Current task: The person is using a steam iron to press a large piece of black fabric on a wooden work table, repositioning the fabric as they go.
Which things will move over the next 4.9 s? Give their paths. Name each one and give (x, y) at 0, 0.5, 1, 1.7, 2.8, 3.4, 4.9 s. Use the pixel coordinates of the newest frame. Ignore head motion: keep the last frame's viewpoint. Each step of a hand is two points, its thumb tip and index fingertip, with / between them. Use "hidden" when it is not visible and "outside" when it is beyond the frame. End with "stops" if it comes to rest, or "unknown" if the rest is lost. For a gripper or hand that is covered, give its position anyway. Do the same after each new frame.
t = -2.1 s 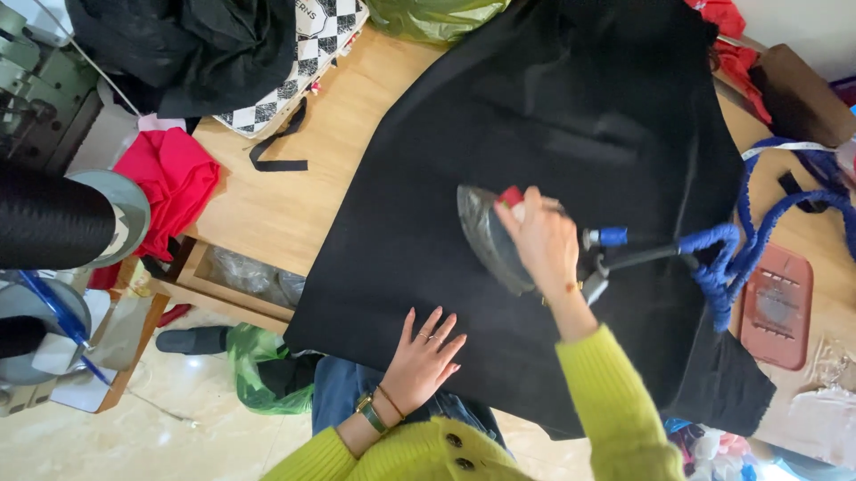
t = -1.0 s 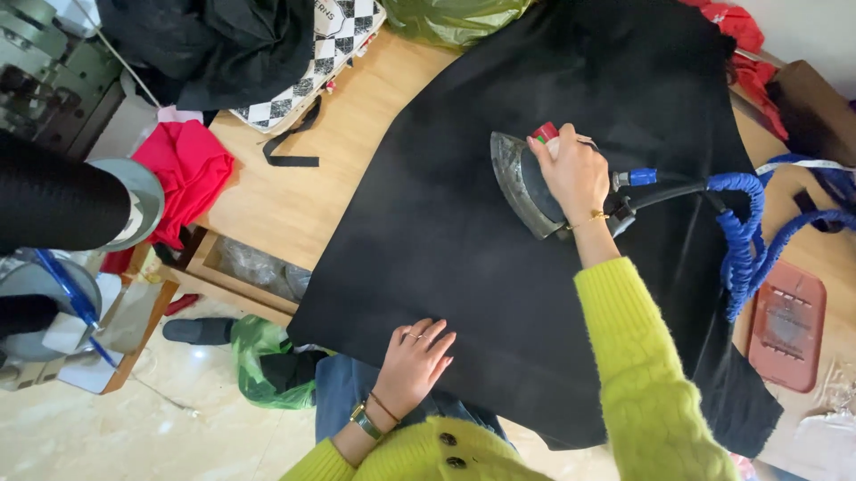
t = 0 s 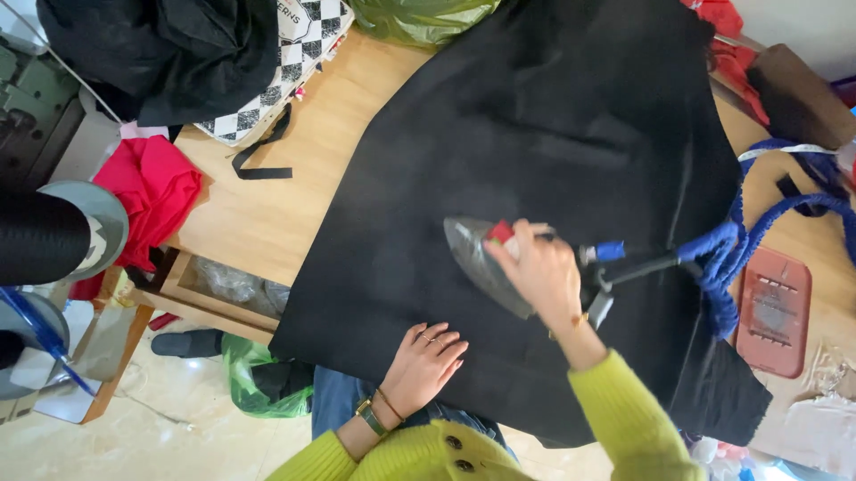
steam iron with blue hose: (508, 269) (523, 181) (506, 298) (574, 258) (554, 319) (568, 196) (451, 183)
left hand: (459, 359)/(467, 344) (439, 359)/(442, 340) (456, 364)/(461, 349) (456, 364)/(461, 350) (481, 374)/(491, 358) (477, 373)/(478, 367) (435, 371)/(437, 364)
right hand: (488, 246)/(523, 235) (509, 135)/(539, 136) (485, 282)/(525, 266) (551, 245)/(590, 227) (527, 315)/(559, 304) (550, 163)/(584, 154) (425, 143)/(460, 143)

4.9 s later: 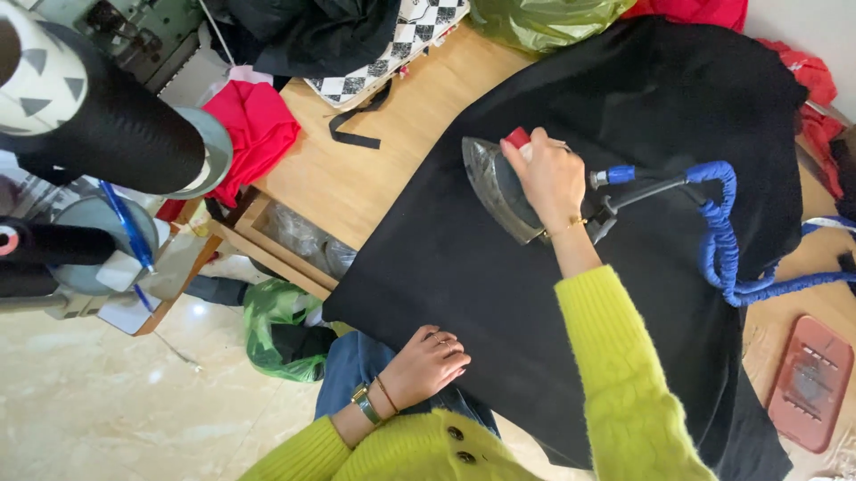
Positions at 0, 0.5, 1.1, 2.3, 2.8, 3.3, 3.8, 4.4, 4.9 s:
steam iron with blue hose: (519, 191) (476, 277) (485, 227) (522, 179) (483, 294) (527, 228) (564, 174) (523, 311) (555, 302)
left hand: (462, 370)/(465, 363) (457, 364)/(461, 362) (456, 360)/(457, 358) (445, 353)/(451, 334) (461, 341)/(458, 340) (446, 344)/(461, 315) (438, 352)/(451, 319) (449, 335)/(456, 300) (455, 340)/(459, 293)
right hand: (503, 147)/(537, 155) (456, 258)/(492, 248) (466, 195)/(502, 199) (509, 132)/(540, 145) (463, 280)/(501, 275) (515, 200)/(550, 195) (554, 131)/(585, 133) (507, 297)/(535, 283) (537, 286)/(580, 283)

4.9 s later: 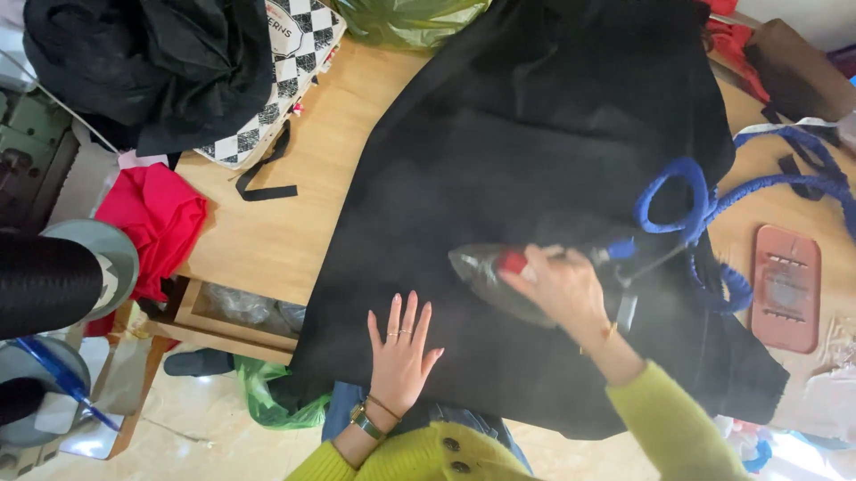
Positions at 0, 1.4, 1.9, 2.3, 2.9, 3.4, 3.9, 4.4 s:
steam iron with blue hose: (524, 285) (514, 295) (535, 170) (529, 166) (512, 308) (534, 204) (535, 169) (496, 298)
left hand: (442, 348)/(431, 303) (457, 348)/(450, 313) (452, 356)/(446, 315) (451, 360)/(442, 322) (461, 348)/(458, 343) (457, 349)/(448, 316) (450, 354)/(441, 325) (456, 348)/(456, 341)
right hand: (503, 274)/(542, 260) (493, 282)/(530, 271) (514, 132)/(551, 127) (508, 128)/(542, 123) (487, 312)/(518, 294) (513, 180)/(551, 162) (513, 133)/(545, 124) (468, 303)/(496, 278)

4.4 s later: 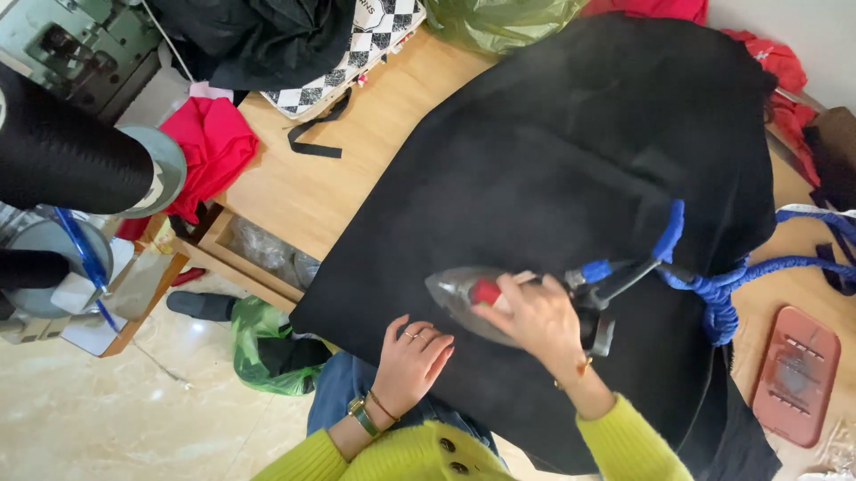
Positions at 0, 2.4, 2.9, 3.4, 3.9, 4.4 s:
steam iron with blue hose: (502, 307) (464, 215) (452, 276) (507, 170) (492, 218) (506, 318)
right hand: (472, 306)/(506, 288) (443, 183)/(480, 178) (430, 271)/(466, 243) (491, 123)/(527, 131) (478, 187)/(513, 186) (476, 315)/(518, 303)

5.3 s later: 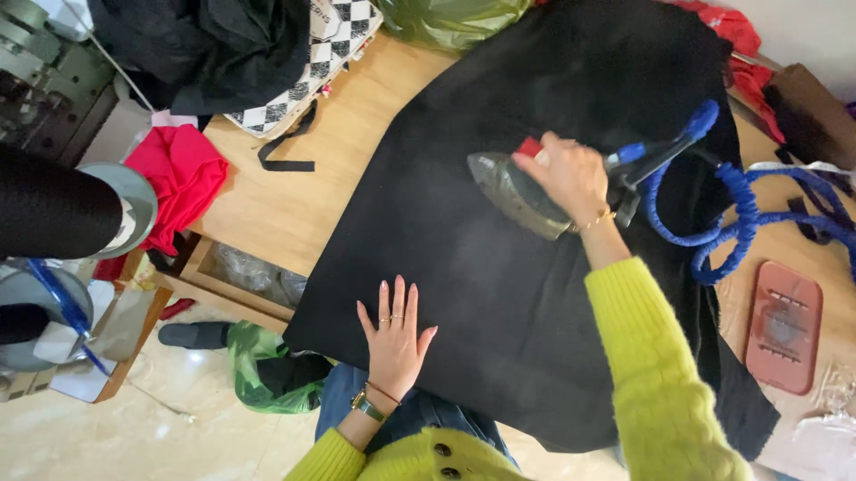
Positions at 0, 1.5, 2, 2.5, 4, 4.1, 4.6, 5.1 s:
steam iron with blue hose: (535, 195) (604, 208) (565, 314) (568, 307) (560, 295) (567, 268) (580, 204) (546, 330)
left hand: (437, 325)/(415, 286) (465, 332)/(450, 295) (481, 326)/(470, 287) (466, 323)/(450, 283) (464, 318)/(450, 281) (464, 320)/(447, 282) (457, 330)/(437, 292) (458, 322)/(442, 285)
right hand: (516, 163)/(549, 157) (591, 174)/(622, 168) (539, 309)/(570, 295) (543, 299)/(582, 292) (528, 295)/(571, 279) (540, 261)/(579, 247) (561, 170)/(600, 160) (515, 345)/(554, 324)

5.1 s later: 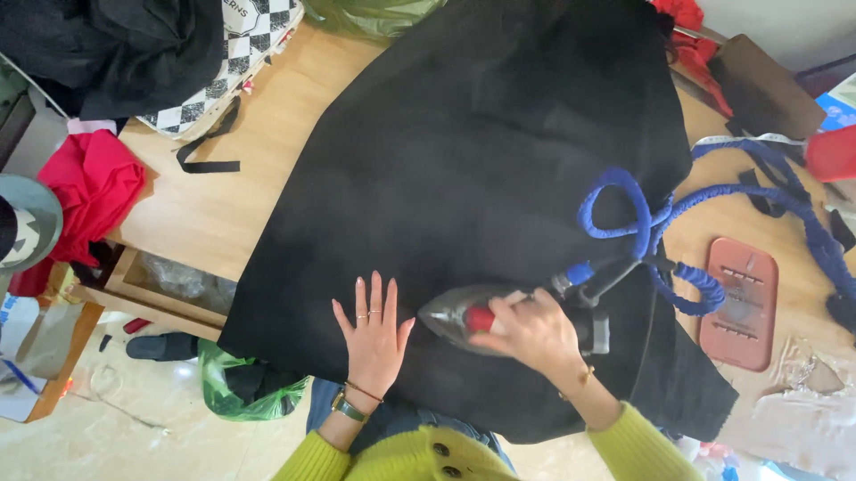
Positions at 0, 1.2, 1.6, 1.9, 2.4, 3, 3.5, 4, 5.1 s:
steam iron with blue hose: (498, 321) (514, 253) (514, 321) (534, 252) (543, 208) (517, 308) (527, 297) (534, 207) (663, 319)
left hand: (414, 318)/(394, 281) (423, 326)/(402, 287) (423, 321)/(402, 285) (425, 324)/(404, 286) (425, 334)/(403, 296) (431, 327)/(414, 291) (433, 324)/(414, 287) (430, 334)/(409, 296) (436, 370)/(422, 329)
right hand: (468, 338)/(506, 314) (488, 240)/(527, 217) (484, 333)/(520, 309) (512, 239)/(547, 219) (521, 179)/(561, 168) (491, 317)/(519, 289) (502, 309)/(523, 274) (513, 182)/(545, 168) (683, 309)/(682, 291)

